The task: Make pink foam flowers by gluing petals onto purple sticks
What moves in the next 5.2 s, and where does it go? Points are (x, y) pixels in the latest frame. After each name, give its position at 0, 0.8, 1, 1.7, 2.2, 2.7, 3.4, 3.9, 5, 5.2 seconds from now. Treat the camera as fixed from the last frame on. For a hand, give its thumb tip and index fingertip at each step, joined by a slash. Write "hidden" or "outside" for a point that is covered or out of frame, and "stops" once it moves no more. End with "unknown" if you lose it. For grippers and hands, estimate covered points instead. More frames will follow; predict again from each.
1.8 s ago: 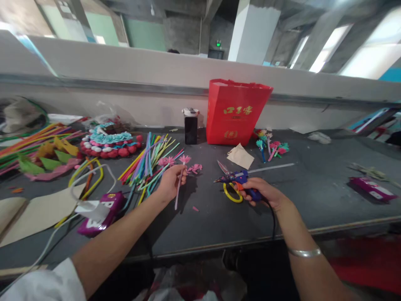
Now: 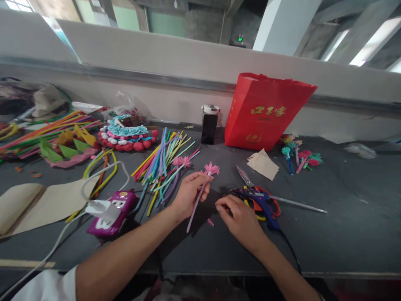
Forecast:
pink foam flower on purple stick: (203, 190) (205, 191) (205, 191) (218, 201) (218, 200) (219, 200) (221, 202) (220, 202) (216, 204) (213, 207)
small pink foam petal: (211, 222) (239, 193) (239, 193) (232, 195) (230, 195) (228, 197) hidden hidden hidden hidden
left hand: (210, 178)/(210, 181) (214, 181)/(213, 184) (215, 181)/(213, 186) (225, 198)/(223, 203) (224, 200)/(224, 206) (221, 200)/(223, 205) (222, 204)/(223, 208) (222, 204)/(224, 209) (224, 201)/(222, 204) (221, 197)/(222, 199)
right hand: (219, 206)/(217, 211) (242, 195)/(238, 191) (240, 197)/(238, 194) (240, 197)/(244, 189) (237, 197)/(236, 193) (235, 200)/(238, 195) (238, 200)/(241, 195) (239, 199)/(241, 196) (240, 199)/(241, 191) (240, 198)/(241, 193)

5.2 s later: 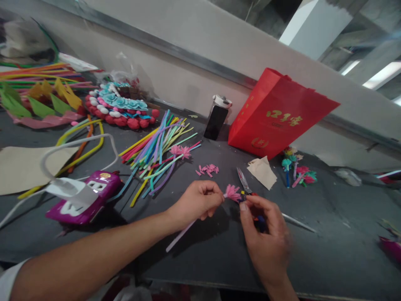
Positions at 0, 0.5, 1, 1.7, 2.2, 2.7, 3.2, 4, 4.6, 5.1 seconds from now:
pink foam flower on purple stick: (211, 210) (207, 206) (206, 204) (206, 206) (197, 188) (192, 185) (203, 197) (206, 207) (206, 211) (206, 212)
small pink foam petal: hidden hidden hidden hidden hidden hidden (237, 204) (234, 194) (232, 194) hidden
left hand: (222, 200)/(223, 203) (225, 195)/(222, 199) (223, 193)/(221, 197) (224, 196)/(222, 201) (208, 173)/(206, 178) (203, 169)/(199, 175) (216, 184)/(214, 190) (220, 195)/(222, 201) (224, 198)/(222, 204) (225, 201)/(223, 205)
right hand: (245, 206)/(247, 201) (239, 209)/(238, 206) (235, 211)/(233, 207) (206, 228)/(205, 215) (216, 212)/(214, 207) (211, 174)/(209, 179) (238, 202)/(239, 200) (239, 196)/(237, 195) stops

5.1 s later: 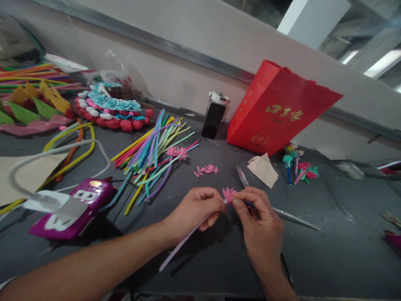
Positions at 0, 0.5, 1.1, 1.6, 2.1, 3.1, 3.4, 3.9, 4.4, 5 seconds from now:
right hand: (237, 199)/(236, 200) (237, 198)/(235, 200) (256, 197)/(250, 191) (248, 203)/(241, 192) (243, 202)/(237, 200) (240, 202)/(236, 204) (241, 202)/(237, 203) (253, 199)/(249, 195) (247, 200)/(246, 202) (244, 199)/(244, 196)

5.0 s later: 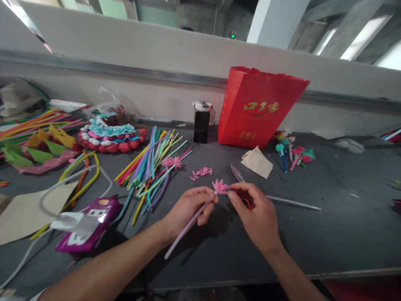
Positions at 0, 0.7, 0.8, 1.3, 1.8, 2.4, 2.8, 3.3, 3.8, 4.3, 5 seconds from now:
pink foam flower on purple stick: (200, 211) (204, 206) (204, 206) (204, 208) (203, 211) (203, 213) (202, 213) (203, 213) (203, 210) (189, 192) (173, 184)
left hand: (215, 196)/(216, 201) (217, 192)/(216, 199) (217, 192)/(216, 199) (218, 194)/(216, 201) (218, 197)/(217, 204) (218, 199)/(218, 206) (217, 200)/(217, 207) (219, 200)/(217, 206) (216, 195)/(215, 202) (197, 177)/(198, 181) (177, 169)/(178, 171)
right hand: (231, 192)/(231, 190) (233, 193)/(235, 189) (232, 193)/(233, 189) (230, 195)/(229, 195) (230, 198)/(224, 196) (230, 200)/(224, 197) (229, 200)/(222, 199) (230, 195)/(228, 197) (232, 195)/(234, 191) (234, 192)/(234, 192) (188, 178)/(189, 180)

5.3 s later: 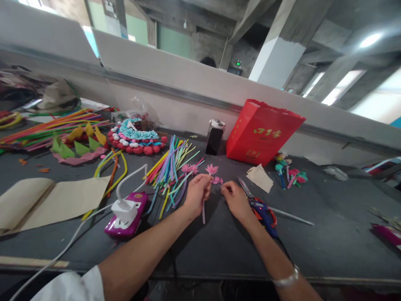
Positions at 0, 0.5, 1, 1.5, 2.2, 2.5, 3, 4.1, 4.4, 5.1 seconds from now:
pink foam flower on purple stick: (206, 188) (223, 205) (227, 208) (227, 209) (228, 208) (228, 208) (229, 208) hidden hidden hidden
left hand: (212, 177)/(211, 180) (231, 192)/(231, 197) (237, 198)/(235, 204) (236, 196)/(238, 207) stops
right hand: (221, 187)/(219, 189) (250, 197)/(247, 197) (246, 198)/(244, 198) (246, 199)/(245, 199) (246, 199)/(245, 199) (246, 199)/(245, 200) (247, 199)/(249, 195) unknown

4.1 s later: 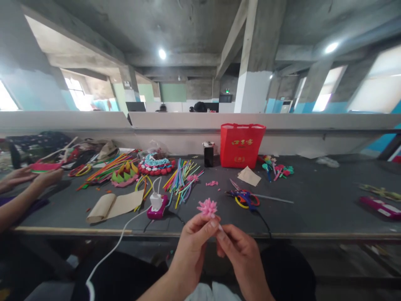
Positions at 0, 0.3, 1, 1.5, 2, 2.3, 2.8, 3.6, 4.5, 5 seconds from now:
pink foam flower on purple stick: (213, 217) (218, 222) (224, 232) (228, 235) (228, 238) (221, 233) (213, 235) (213, 236) (216, 226) (217, 227)
left hand: (219, 221)/(219, 222) (214, 221)/(217, 222) (220, 217)/(226, 225) (227, 226)/(229, 223) (223, 223)/(233, 226) (220, 220)/(228, 219) (221, 230)/(226, 231) (222, 233)/(225, 233) (222, 231)/(224, 240) (220, 231)/(221, 233)
right hand: (218, 228)/(214, 238) (224, 230)/(214, 242) (226, 234)/(223, 258) (231, 239)/(229, 262) (232, 242)/(229, 266) (226, 237)/(215, 259) (231, 230)/(230, 220) (234, 223)/(235, 213) (232, 227)/(233, 228) (224, 243)/(226, 241)

